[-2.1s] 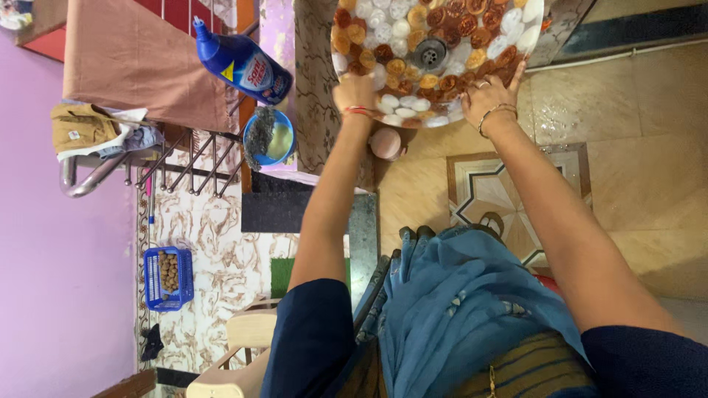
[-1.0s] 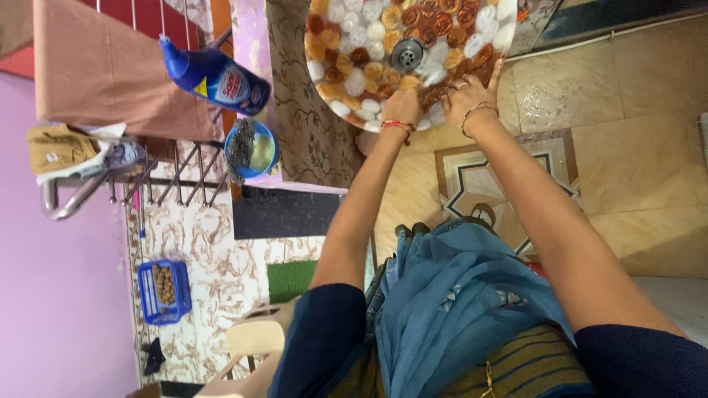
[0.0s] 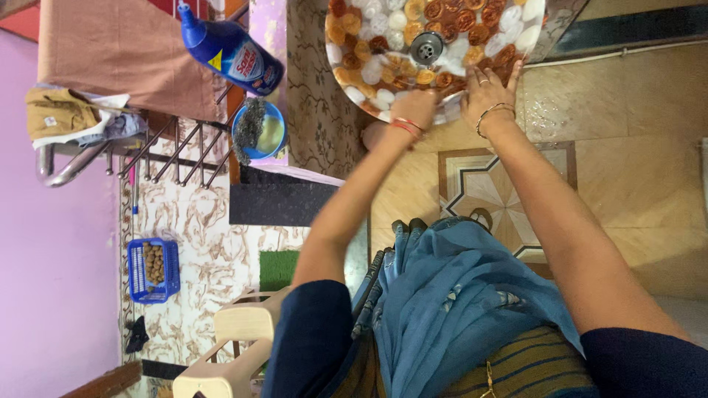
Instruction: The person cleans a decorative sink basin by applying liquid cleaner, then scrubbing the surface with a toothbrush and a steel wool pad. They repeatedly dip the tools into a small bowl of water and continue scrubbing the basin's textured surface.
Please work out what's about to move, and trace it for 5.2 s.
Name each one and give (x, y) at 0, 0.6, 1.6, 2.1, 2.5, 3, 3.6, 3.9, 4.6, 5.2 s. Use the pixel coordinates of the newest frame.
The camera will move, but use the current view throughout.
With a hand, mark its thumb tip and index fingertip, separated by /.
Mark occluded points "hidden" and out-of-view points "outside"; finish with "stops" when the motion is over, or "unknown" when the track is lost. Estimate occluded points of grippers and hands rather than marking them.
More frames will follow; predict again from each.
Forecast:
white and pink toothbrush: (448, 98) (371, 104) (351, 106) (354, 109) (401, 76) (464, 52) (535, 56) (553, 35) (544, 40) (494, 58)
left hand: (427, 104)/(426, 107) (363, 103)/(362, 105) (337, 137)/(349, 117) (359, 146)/(348, 134) (386, 111)/(387, 79) (417, 102)/(418, 79) (404, 110)/(402, 106) stops
right hand: (465, 97)/(473, 65) (464, 96)/(471, 69) (463, 96)/(467, 66) (465, 95)/(470, 68) (455, 96)/(450, 86) (481, 64)/(490, 68) (552, 47)/(571, 44) (559, 44)/(578, 42) (550, 39)/(583, 43) (518, 54)/(534, 47)

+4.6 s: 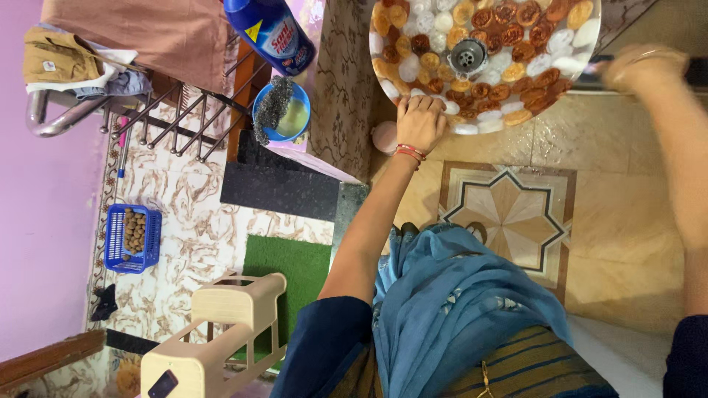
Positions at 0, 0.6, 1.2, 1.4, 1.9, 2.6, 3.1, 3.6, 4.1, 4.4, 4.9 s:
white and pink toothbrush: (586, 67) (535, 77) (457, 97) (520, 44) (474, 83) (461, 89) (491, 74) (537, 21) (557, 29) (576, 27) (579, 27)
right hand: (594, 67)/(624, 78) (560, 77)/(577, 73) (494, 106)/(493, 99) (522, 61)/(527, 64) (494, 91)/(490, 87) (485, 101)/(468, 90) (507, 80)/(499, 76) (549, 34)/(554, 38) (570, 43)/(574, 33) (580, 38)/(589, 29) (601, 36)/(591, 35)

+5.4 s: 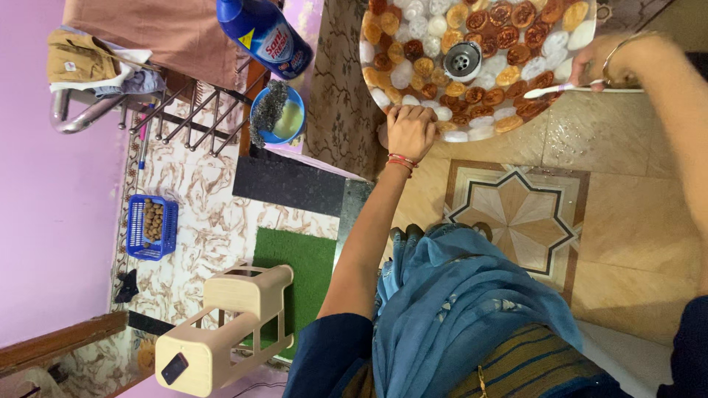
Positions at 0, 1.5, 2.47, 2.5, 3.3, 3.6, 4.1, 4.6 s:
white and pink toothbrush: (555, 88) (514, 60) (441, 87) (443, 86) (437, 60) (423, 62) (413, 66) (436, 88)
left hand: (431, 123)/(431, 120) (485, 117)/(475, 74) (419, 104)/(422, 101) (422, 104)/(423, 104) (420, 92)/(423, 67) (416, 86)/(416, 70) (401, 84)/(404, 64) (411, 100)/(412, 97)
right hand: (597, 82)/(579, 80) (497, 73)/(497, 71) (490, 111)/(493, 100) (490, 111)/(493, 101) (492, 112)/(493, 105) stops

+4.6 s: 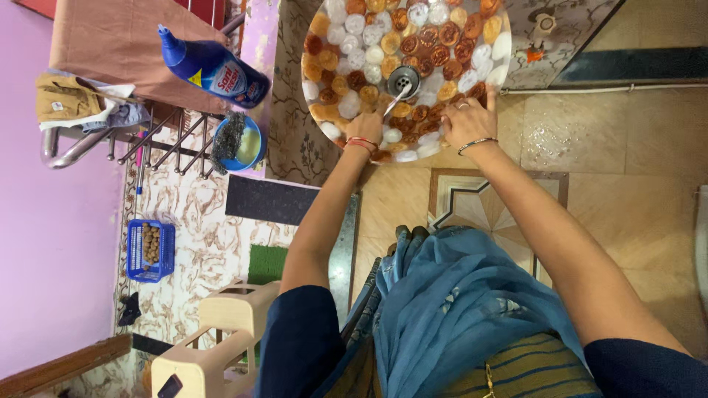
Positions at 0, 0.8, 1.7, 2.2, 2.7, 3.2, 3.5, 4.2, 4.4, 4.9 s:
white and pink toothbrush: (395, 102) (391, 101) (353, 104) (349, 99) (395, 139) (367, 140) (393, 141) (324, 135) (378, 147) (384, 153)
left hand: (372, 114)/(374, 112) (373, 108)/(371, 111) (350, 119)/(349, 121) (345, 115)/(344, 114) (371, 147)/(373, 139) (352, 144)/(355, 139) (362, 147)/(374, 135) (309, 139)/(310, 141) (359, 157)/(363, 156) (360, 162)/(376, 147)
right hand: (445, 117)/(447, 114) (440, 118)/(443, 115) (430, 130)/(438, 115) (435, 116)/(446, 107) (442, 111)/(450, 96) stops

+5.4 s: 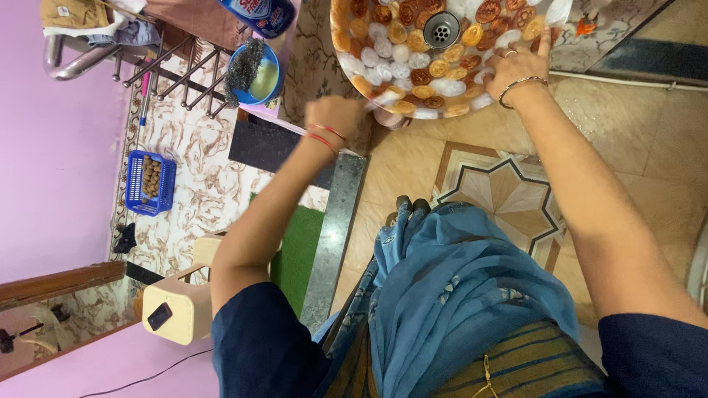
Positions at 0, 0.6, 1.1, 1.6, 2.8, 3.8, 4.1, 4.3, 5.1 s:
white and pink toothbrush: (379, 101) (377, 115) (347, 93) (350, 56) (391, 43) (368, 43) (423, 114) (364, 63) (374, 87)
orange, brown and white decorative sink basin: (447, 27) (448, 25) (448, 24) (452, 26) (465, 33) stops
left hand: (357, 113)/(357, 113) (348, 134)/(350, 129) (333, 101)/(330, 105) (343, 67)/(339, 71) (386, 56)/(384, 61) (353, 42)/(354, 44) (395, 120)/(407, 117) (351, 73)/(350, 78) (351, 99)/(344, 104)
right hand: (487, 73)/(491, 63) (487, 74)/(491, 64) (488, 71)/(495, 70) (491, 81)/(495, 69) (497, 91)/(508, 74) (506, 111)/(467, 105) (462, 149)/(470, 104) (461, 141)/(466, 100) (453, 136)/(463, 97)

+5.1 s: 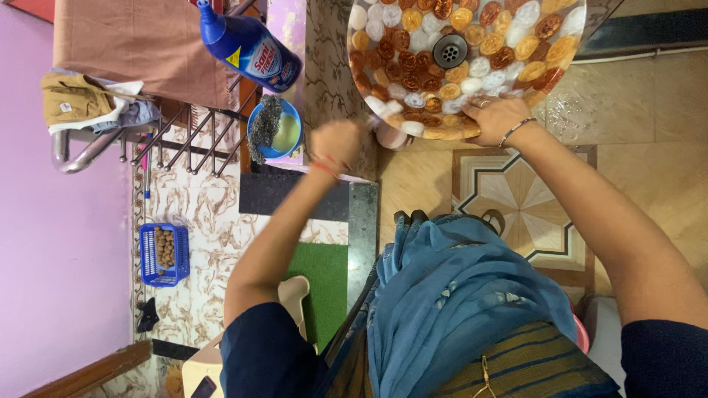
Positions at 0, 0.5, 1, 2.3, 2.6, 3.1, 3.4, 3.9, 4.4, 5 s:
white and pink toothbrush: (379, 116) (360, 92) (352, 74) (437, 119) (393, 70) (451, 90) (408, 65) (487, 54) (501, 100) (532, 41)
left hand: (360, 132)/(354, 138) (340, 106)/(345, 98) (340, 94)/(341, 96) (406, 126)/(407, 125) (379, 88)/(377, 95) (426, 109)/(425, 97) (398, 84)/(395, 90) (465, 111)/(464, 71) (423, 108)/(418, 79) (423, 105)/(422, 95)
right hand: (465, 144)/(466, 105) (523, 116)/(508, 95) (460, 148)/(460, 114) (462, 139)/(461, 108) (458, 145)/(466, 109) (456, 152)/(466, 109) (456, 145)/(466, 111) (485, 71)/(478, 71) (533, 105)/(517, 97) (541, 65)/(544, 56)

